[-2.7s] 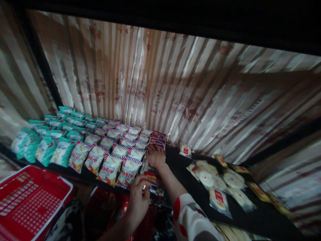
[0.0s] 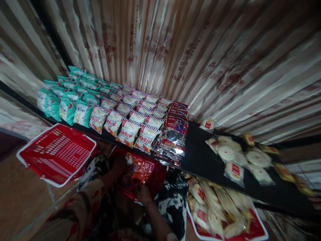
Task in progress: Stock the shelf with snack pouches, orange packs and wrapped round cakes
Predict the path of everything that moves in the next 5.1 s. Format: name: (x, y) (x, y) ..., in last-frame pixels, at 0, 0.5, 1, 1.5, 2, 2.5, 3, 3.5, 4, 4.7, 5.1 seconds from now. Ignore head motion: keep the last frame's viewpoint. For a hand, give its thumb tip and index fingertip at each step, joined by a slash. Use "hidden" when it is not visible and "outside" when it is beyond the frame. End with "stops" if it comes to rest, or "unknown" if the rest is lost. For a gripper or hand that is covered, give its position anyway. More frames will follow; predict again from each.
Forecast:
red and silver snack pouch: hidden (138, 179) (147, 187) (157, 187) (157, 214) (166, 205) (193, 176) (195, 160) (221, 141) (201, 106) (194, 103)
left hand: (126, 163)/(126, 165) (138, 175)/(138, 176) (145, 178)/(154, 172) (146, 198)/(144, 176) (143, 216)/(144, 188) (153, 208)/(150, 179) (172, 187)/(179, 174) (188, 173)/(187, 160) (207, 171)/(220, 150) (185, 122)/(193, 113) (176, 111)/(182, 106)
right hand: (137, 188)/(133, 186) (138, 185)/(138, 173) (153, 192)/(148, 185) (168, 206)/(160, 194) (169, 230)/(160, 214) (179, 225)/(174, 200) (203, 188)/(197, 175) (204, 173)/(199, 159) (224, 157)/(211, 145) (205, 107)/(205, 108) (199, 105)/(199, 103)

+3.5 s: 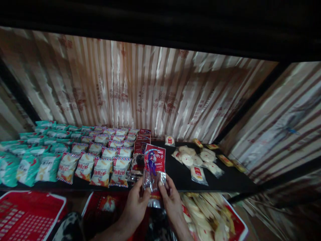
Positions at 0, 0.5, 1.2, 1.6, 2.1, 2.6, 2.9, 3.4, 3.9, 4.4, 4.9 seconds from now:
red and silver snack pouch: (154, 174) (161, 153) (151, 131) (149, 129) (148, 133) (145, 134) stops
left hand: (149, 187)/(150, 176) (161, 179)/(163, 159) (144, 145)/(147, 137) (138, 138)/(142, 133) (136, 139)/(140, 136) (140, 139)/(140, 137) (141, 139)/(142, 139) (139, 141)/(143, 140) outside/(122, 223) outside unknown
right hand: (160, 182)/(160, 172) (161, 163)/(159, 157) (153, 131)/(154, 132) (153, 129)/(153, 128) (151, 133)/(150, 131) (149, 136)/(148, 136) (148, 137)/(148, 134) (157, 136)/(157, 133) (125, 230)/(121, 223) outside outside

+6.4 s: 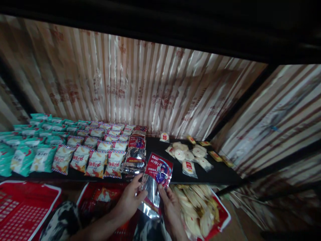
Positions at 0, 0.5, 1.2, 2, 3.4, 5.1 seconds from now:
red and silver snack pouch: (154, 184) (156, 167) (152, 133) (148, 126) (140, 130) (139, 130)
left hand: (146, 191)/(143, 174) (147, 174)/(145, 161) (145, 142)/(149, 139) (133, 135)/(137, 134) (128, 137)/(132, 135) (104, 219)/(108, 206)
right hand: (158, 186)/(156, 184) (157, 173)/(163, 165) (155, 134)/(156, 131) (151, 127)/(151, 127) (144, 132)/(145, 133) outside/(101, 230)

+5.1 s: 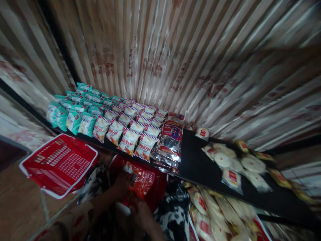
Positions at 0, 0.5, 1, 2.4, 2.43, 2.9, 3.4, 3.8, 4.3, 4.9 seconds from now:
red and silver snack pouch: hidden hidden hidden (163, 184) (164, 183) (178, 172) (207, 175) (204, 166) (202, 158) (195, 115)
left hand: (130, 191)/(133, 181) (123, 175)/(126, 176) (137, 191)/(139, 189) (149, 191)/(152, 175) (151, 191)/(153, 174) (167, 191)/(170, 174) (201, 205)/(209, 196) (196, 190)/(207, 178) (184, 157)/(187, 149) (182, 152)/(180, 139)

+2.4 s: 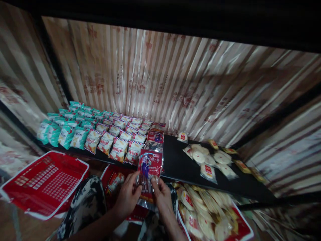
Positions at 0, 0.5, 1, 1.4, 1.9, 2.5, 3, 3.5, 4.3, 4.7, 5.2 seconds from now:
red and silver snack pouch: (149, 177) (158, 163) (178, 161) (177, 155) (176, 151) (171, 121) (165, 123) (161, 125) (158, 127) stops
left hand: (139, 186)/(140, 172) (148, 178)/(150, 164) (172, 183)/(178, 175) (170, 174)/(177, 163) (163, 153)/(165, 147) (163, 151)/(161, 141) (162, 155)/(160, 142) (160, 155)/(160, 143) (159, 155)/(159, 142) (159, 154)/(158, 142) (158, 152)/(158, 140)
right hand: (152, 178)/(148, 180) (159, 169)/(159, 165) (179, 178)/(168, 170) (182, 162)/(173, 162) (178, 152)/(177, 151) (172, 123)/(173, 123) (167, 124)/(168, 125) (164, 127)/(165, 127) (161, 129)/(162, 127) (164, 127)/(162, 132) (164, 128)/(162, 132)

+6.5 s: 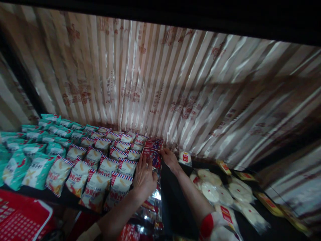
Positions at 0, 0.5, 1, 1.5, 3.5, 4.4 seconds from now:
right hand: (161, 149)/(159, 154) (161, 150)/(160, 151) (155, 151)/(153, 150) (159, 153)/(157, 150) outside outside

